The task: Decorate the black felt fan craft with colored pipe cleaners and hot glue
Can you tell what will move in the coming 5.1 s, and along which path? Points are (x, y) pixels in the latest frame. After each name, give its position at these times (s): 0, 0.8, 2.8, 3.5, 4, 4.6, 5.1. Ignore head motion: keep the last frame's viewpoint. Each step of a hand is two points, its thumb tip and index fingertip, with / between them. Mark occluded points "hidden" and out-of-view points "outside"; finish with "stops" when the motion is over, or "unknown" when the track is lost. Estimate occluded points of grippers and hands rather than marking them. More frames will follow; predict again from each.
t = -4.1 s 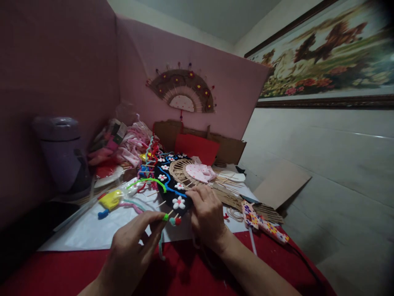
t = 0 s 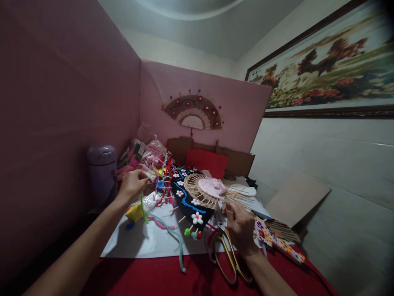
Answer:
pink pipe cleaner: (159, 224) hidden hidden (192, 184) (223, 184) (225, 219) (223, 233)
long green pipe cleaner: (142, 200) hidden hidden (148, 218) stops
pale teal pipe cleaner: (175, 235) (175, 235) (166, 216) (151, 206) stops
black felt fan with flowers: (195, 192) (194, 191) (194, 191) (194, 184) stops
right hand: (228, 205)/(225, 213) (228, 207)/(226, 215) (228, 207)/(226, 216) (207, 197)/(206, 211) (213, 191)/(216, 203) (205, 210)/(204, 214) (205, 212)/(201, 212)

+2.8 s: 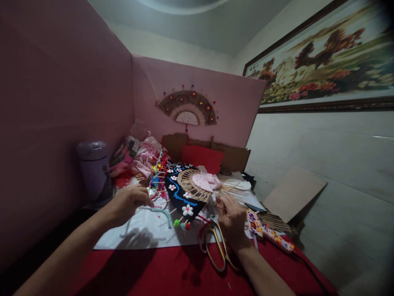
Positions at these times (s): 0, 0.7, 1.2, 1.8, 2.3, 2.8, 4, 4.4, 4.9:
pink pipe cleaner: hidden (180, 177) (211, 176) (213, 212) (210, 226) (214, 201) (217, 212) (219, 211) (218, 226)
pale teal pipe cleaner: (158, 210) (144, 200) stops
left hand: (148, 201)/(154, 208) (183, 172)/(181, 170) (197, 188)/(198, 195) (188, 200)/(192, 202) (188, 199)/(192, 202) (186, 204)/(196, 205) (186, 201)/(196, 202) (188, 202)/(194, 204) (188, 203)/(196, 200)
right hand: (218, 199)/(217, 209) (193, 189)/(193, 203) (201, 183)/(204, 196) (193, 202)/(192, 206) (193, 204)/(189, 204) (195, 196)/(195, 204) (193, 202)/(195, 211) (194, 202)/(195, 211) (197, 204)/(195, 211)

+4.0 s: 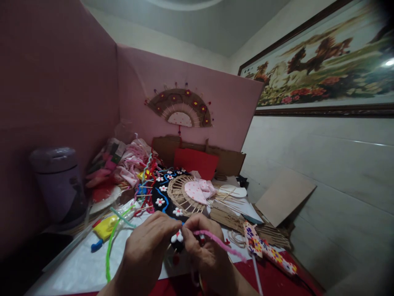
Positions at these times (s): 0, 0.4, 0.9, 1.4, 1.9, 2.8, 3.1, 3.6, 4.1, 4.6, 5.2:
pink pipe cleaner: (212, 237) (214, 236) (214, 258) (216, 239) (213, 230) (214, 232) (202, 261) (216, 245) (212, 249) (209, 251) (207, 223)
left hand: (175, 230)/(187, 232) (176, 231)/(185, 234) (177, 234)/(187, 229) (180, 237)/(183, 244) (178, 235)/(177, 246) (177, 231)/(183, 235) (173, 229)/(180, 232) (177, 232)/(189, 230) (178, 233)/(182, 238) (175, 231)/(184, 232) (176, 235)/(180, 243)
right hand: (184, 227)/(185, 239) (184, 228)/(186, 240) (188, 231)/(186, 241) (185, 239)/(186, 250) (185, 234)/(185, 245) (187, 231)/(185, 236) (182, 238)/(178, 241) (188, 230)/(186, 240) (185, 235)/(185, 245) (185, 232)/(184, 241) (187, 229)/(187, 235)

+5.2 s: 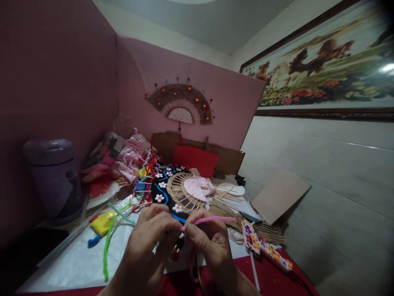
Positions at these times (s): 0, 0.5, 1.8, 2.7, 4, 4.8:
pink pipe cleaner: (208, 220) (207, 236) (198, 234) (199, 233) (177, 233) (179, 231)
left hand: (176, 231)/(181, 240) (173, 230)/(176, 237) (173, 229)/(173, 246) (177, 230)/(179, 238) (177, 230)/(174, 241) (177, 229)/(174, 241)
right hand: (188, 225)/(188, 231) (184, 232)/(184, 240) (180, 234)/(182, 241) (187, 235)/(187, 245) (178, 253)/(172, 254) (181, 245)/(172, 253)

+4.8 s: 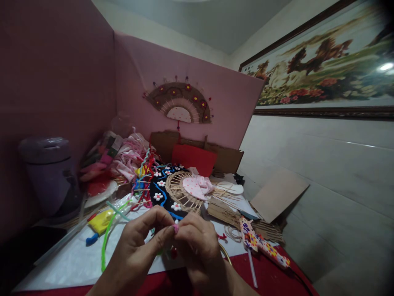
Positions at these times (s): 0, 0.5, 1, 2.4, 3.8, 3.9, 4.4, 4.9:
left hand: (175, 226)/(171, 238) (176, 229)/(174, 232) (182, 227)/(181, 232) (173, 226)/(172, 237) (180, 232)/(178, 238) (181, 234)/(178, 240) (179, 226)/(177, 234) (179, 234)/(175, 241)
right hand: (179, 242)/(170, 250) (181, 238)/(178, 244) (186, 228)/(186, 241) (182, 240)/(174, 247) (191, 229)/(185, 230) (190, 227)/(185, 229) (190, 225)/(189, 228) (191, 228)/(187, 232)

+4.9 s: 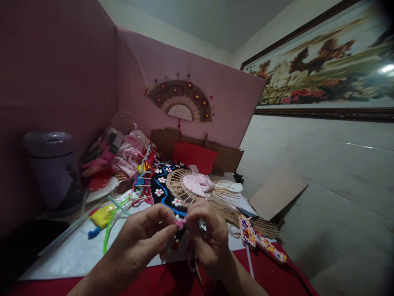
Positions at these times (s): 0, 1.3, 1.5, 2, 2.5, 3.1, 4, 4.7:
pink pipe cleaner: (180, 223) (179, 230) (177, 231) (179, 230) (182, 229) (182, 220) (180, 217) (180, 217)
left hand: (180, 227)/(175, 233) (176, 229)/(174, 241) (177, 228)/(175, 238) (168, 226)/(176, 244) (167, 234)/(184, 235) (177, 221)/(183, 226) stops
right hand: (191, 222)/(188, 226) (194, 222)/(190, 218) (182, 239)/(177, 231) (182, 234)/(178, 237) (185, 231)/(181, 236) (185, 220)/(183, 225) (182, 219)/(181, 223) (185, 220)/(184, 225)

